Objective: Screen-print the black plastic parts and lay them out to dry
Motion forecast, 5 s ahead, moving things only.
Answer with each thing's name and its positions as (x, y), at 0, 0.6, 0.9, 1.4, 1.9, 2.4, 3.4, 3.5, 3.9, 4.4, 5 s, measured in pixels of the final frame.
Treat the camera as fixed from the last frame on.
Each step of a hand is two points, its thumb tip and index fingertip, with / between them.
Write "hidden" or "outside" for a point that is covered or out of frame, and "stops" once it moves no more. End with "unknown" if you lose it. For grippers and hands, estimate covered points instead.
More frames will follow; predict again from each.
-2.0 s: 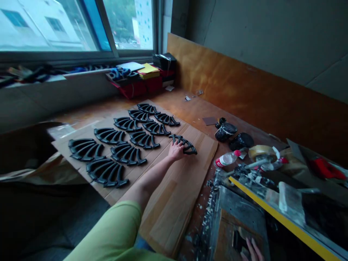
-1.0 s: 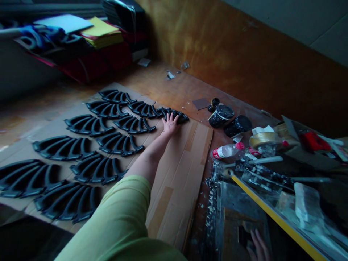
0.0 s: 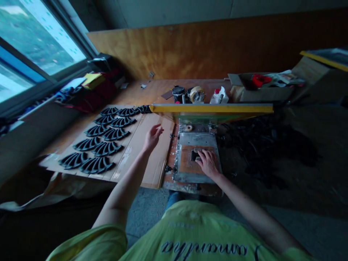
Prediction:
screen-printing frame: (206, 115) (200, 152) (198, 155) (198, 153) (198, 154) (207, 111) (206, 107) (206, 107) (205, 108) (200, 154) (199, 155)
small squeegee: (200, 111) (200, 111) (200, 111) (200, 162) (195, 145) hidden hidden hidden hidden (196, 133) (197, 159)
black plastic part: (195, 156) hidden hidden hidden hidden (197, 157) (153, 166) (149, 164) stops
black plastic part: hidden hidden hidden hidden hidden hidden hidden (225, 146) (197, 156) hidden hidden
left hand: (161, 128)/(161, 126) (171, 146)/(174, 147) (178, 159)/(175, 151) (177, 159)/(176, 153) (177, 159)/(175, 151) (162, 118)/(171, 119) (158, 147)/(154, 154) (162, 137)/(161, 143) (160, 110)/(171, 113) (173, 150)/(175, 149) (178, 157)/(176, 153)
right hand: (196, 160)/(197, 152) (220, 149)/(219, 150) (203, 140)/(205, 130) (200, 160)/(198, 162) (195, 150)/(192, 143) (207, 150)/(211, 151) (238, 149)/(238, 146) (226, 150)/(225, 145) (203, 157)/(198, 155) (220, 147)/(216, 143) (202, 159)/(198, 161)

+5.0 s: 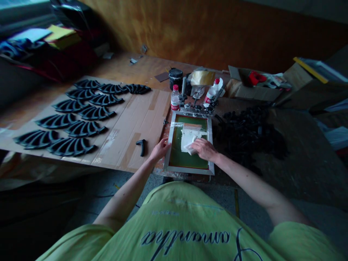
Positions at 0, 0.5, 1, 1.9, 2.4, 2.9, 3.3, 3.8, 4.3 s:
screen-printing frame: (190, 144) (190, 143) (206, 107) (206, 95) (206, 95) (196, 137) (190, 143) (190, 142) hidden
small squeegee: (194, 146) (194, 139) (201, 94) (201, 94) (201, 94) (201, 94) (194, 132) (192, 143) (196, 118)
black plastic part: hidden hidden (193, 145) hidden hidden (137, 147) stops
black plastic part: hidden hidden hidden (235, 148) (191, 144) hidden hidden hidden hidden
left hand: (171, 144)/(169, 140) (172, 143)/(169, 139) (159, 99)/(173, 103) unknown
right hand: (196, 147)/(192, 149) (190, 143)/(189, 139) (206, 134)/(208, 136) (236, 147)/(234, 145) (196, 144)/(192, 142) unknown

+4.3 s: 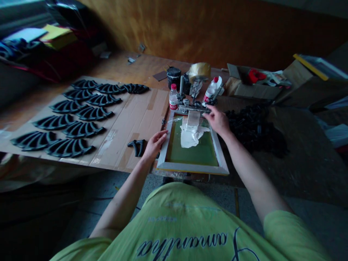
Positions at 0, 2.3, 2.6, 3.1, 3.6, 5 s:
screen-printing frame: hidden (196, 138) (189, 142) (189, 143) (191, 144) (216, 95)
small squeegee: (194, 120) (194, 120) (189, 128) (191, 143) (190, 125) hidden
right hand: (206, 116)/(207, 108) (212, 132)/(210, 133) (192, 130)/(191, 120) (192, 147)/(191, 148) (190, 127)/(190, 114) (226, 150)/(224, 147)

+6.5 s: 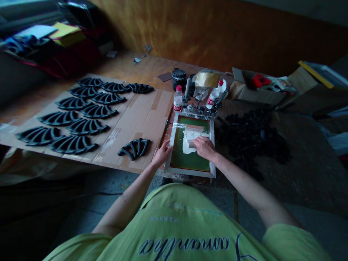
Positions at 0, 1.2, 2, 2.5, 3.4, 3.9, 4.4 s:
screen-printing frame: (191, 145) (216, 108) (221, 104) stops
small squeegee: (193, 144) (204, 96) stops
black plastic part: (146, 146) (146, 146) (146, 146) (147, 145) (146, 143) (146, 113) (147, 101)
black plastic part: (140, 146) (140, 146) (140, 146) (141, 146) (140, 144) (139, 111) (141, 98)
black plastic part: (135, 148) (135, 148) (135, 148) (135, 148) (132, 145) (128, 107) (133, 93)
black plastic part: (126, 152) (126, 152) (126, 152) (128, 151) (124, 148) (120, 106) (127, 91)
black plastic part: hidden (195, 146) (119, 152) (119, 156) (117, 153) (124, 112) (129, 96)
left hand: (172, 147)/(171, 141) (166, 101)/(176, 103) (126, 150)/(130, 153) (126, 152)/(124, 161) (145, 150)/(138, 147) (144, 120)/(142, 115) (143, 107)/(143, 102)
right hand: (196, 145)/(194, 146) (207, 139)/(209, 140) (232, 150)/(229, 151) (238, 155)/(231, 151) (196, 143)/(194, 143) (201, 148)/(193, 145) (198, 150)/(192, 144)

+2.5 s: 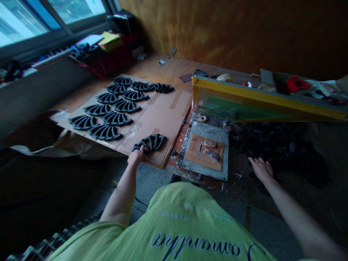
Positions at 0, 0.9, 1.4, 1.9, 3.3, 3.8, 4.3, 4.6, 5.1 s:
screen-printing frame: (250, 104) (250, 104) (250, 104) (250, 104) (228, 111) (205, 148) stops
small squeegee: (225, 98) (225, 98) (225, 98) (225, 98) hidden (212, 132) (213, 140) (206, 150) (206, 154)
black plastic part: (163, 141) (162, 139) (165, 111) (167, 100) hidden (167, 99) stops
black plastic part: (158, 141) (157, 139) (159, 109) (162, 97) hidden (163, 98) stops
black plastic part: (153, 142) (151, 139) (154, 107) (158, 94) hidden (159, 98) stops
black plastic part: (147, 144) (144, 141) (144, 103) (151, 90) hidden (155, 97) stops
black plastic part: (138, 148) (136, 145) (146, 109) (152, 95) hidden (151, 97) stops
left hand: (144, 145)/(141, 153) (160, 146)/(154, 142) (163, 118)/(161, 113) (162, 106)/(163, 101) (191, 95)/(193, 108) (187, 147)/(184, 138) (186, 146)/(185, 140) stops
right hand: (257, 165)/(249, 160) (210, 146)/(208, 145) (215, 152)/(207, 147) (212, 153)/(206, 147) (207, 160)/(203, 155) (215, 135)/(219, 122) (215, 142)/(215, 141) (209, 152)/(206, 153) (210, 155)/(205, 154)

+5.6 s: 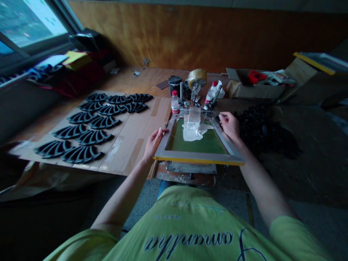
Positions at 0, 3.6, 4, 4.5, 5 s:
screen-printing frame: (196, 138) (192, 146) (192, 146) (192, 146) (203, 107)
small squeegee: (194, 117) (192, 130) (194, 150) (193, 143) (196, 96)
left hand: (162, 130)/(168, 132) (173, 148)/(169, 140) (172, 148)/(170, 141) (172, 147)/(170, 140) (158, 106)/(168, 109)
right hand: (215, 117)/(216, 115) (192, 133)/(192, 124) (198, 150)/(194, 151) (192, 146)/(190, 143) (206, 137)/(209, 138)

